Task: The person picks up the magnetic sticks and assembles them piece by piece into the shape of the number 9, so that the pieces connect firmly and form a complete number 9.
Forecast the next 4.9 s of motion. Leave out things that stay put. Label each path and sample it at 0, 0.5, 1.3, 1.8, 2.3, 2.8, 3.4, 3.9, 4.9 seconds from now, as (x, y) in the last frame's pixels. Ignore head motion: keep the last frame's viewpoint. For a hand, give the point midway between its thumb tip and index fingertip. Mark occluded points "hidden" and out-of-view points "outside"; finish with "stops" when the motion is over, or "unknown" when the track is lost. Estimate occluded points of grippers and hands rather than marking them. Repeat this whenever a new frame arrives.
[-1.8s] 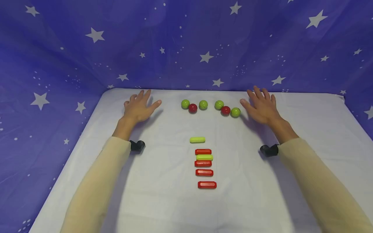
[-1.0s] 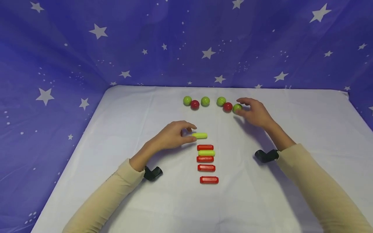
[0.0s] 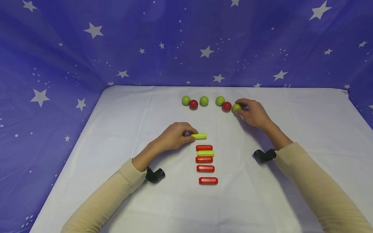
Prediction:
yellow-green magnetic stick: (199, 136) (199, 136) (199, 136) (199, 136) (199, 136) (199, 136) (199, 135) (201, 128) (206, 121)
green magnetic ball: (237, 109) (237, 108) (240, 107) (233, 111) (221, 120) (220, 123) stops
left hand: (195, 138) (195, 137) (195, 137) (195, 137) (196, 137) (195, 137) (196, 137) (198, 129) (202, 122)
right hand: (236, 107) (235, 107) (238, 106) (231, 111) (220, 121) (218, 124) stops

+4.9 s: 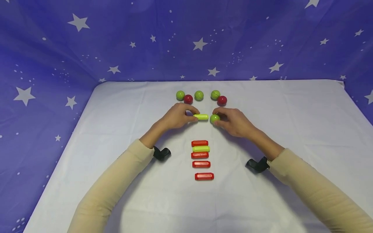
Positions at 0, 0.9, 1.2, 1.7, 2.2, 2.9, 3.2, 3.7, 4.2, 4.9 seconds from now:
left hand: (197, 118) (199, 118) (198, 118) (198, 118) (196, 118) (183, 111) (178, 104) (175, 93) (177, 91) (178, 94)

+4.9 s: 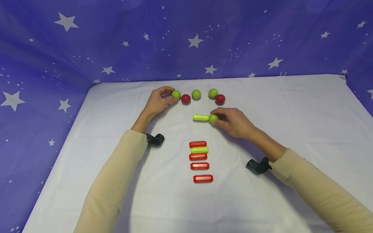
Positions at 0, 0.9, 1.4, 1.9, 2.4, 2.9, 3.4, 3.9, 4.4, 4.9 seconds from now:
green magnetic ball: (176, 95) (171, 99) (171, 100) (172, 105) (178, 110) (183, 115) (187, 118) stops
left hand: (175, 94) (172, 97) (173, 100) (174, 105) (180, 110) (184, 117) (188, 119) stops

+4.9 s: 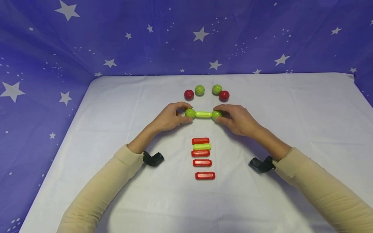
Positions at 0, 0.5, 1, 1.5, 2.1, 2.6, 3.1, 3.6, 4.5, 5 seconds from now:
red magnetic stick: (200, 140) (200, 140) (200, 140) (200, 140) (201, 141) (187, 140) (184, 137) (186, 134) (188, 131) (189, 128)
left hand: (191, 115) (191, 114) (189, 114) (197, 130) (200, 139) (186, 139) (186, 138) (189, 135) (189, 127) (188, 125)

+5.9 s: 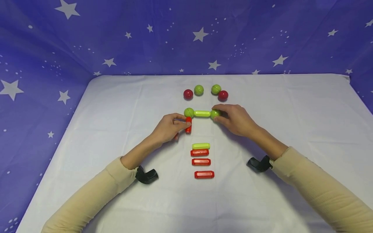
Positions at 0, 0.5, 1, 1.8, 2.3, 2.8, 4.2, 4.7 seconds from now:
left hand: (188, 123) (187, 122) (187, 122) (187, 122) (186, 123) (185, 122) (184, 91) (188, 94)

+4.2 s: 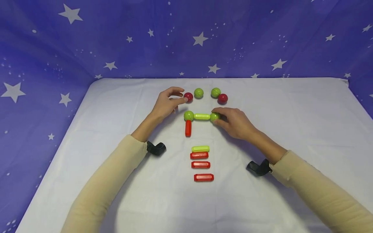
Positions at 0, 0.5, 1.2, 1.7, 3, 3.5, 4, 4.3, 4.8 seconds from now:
red magnetic ball: (188, 97) (188, 97) (186, 99) (184, 100) (180, 116) (182, 128) (184, 135) (186, 138) (186, 139)
left hand: (184, 94) (188, 96) (187, 96) (186, 99) (182, 116) (185, 129) (187, 137) stops

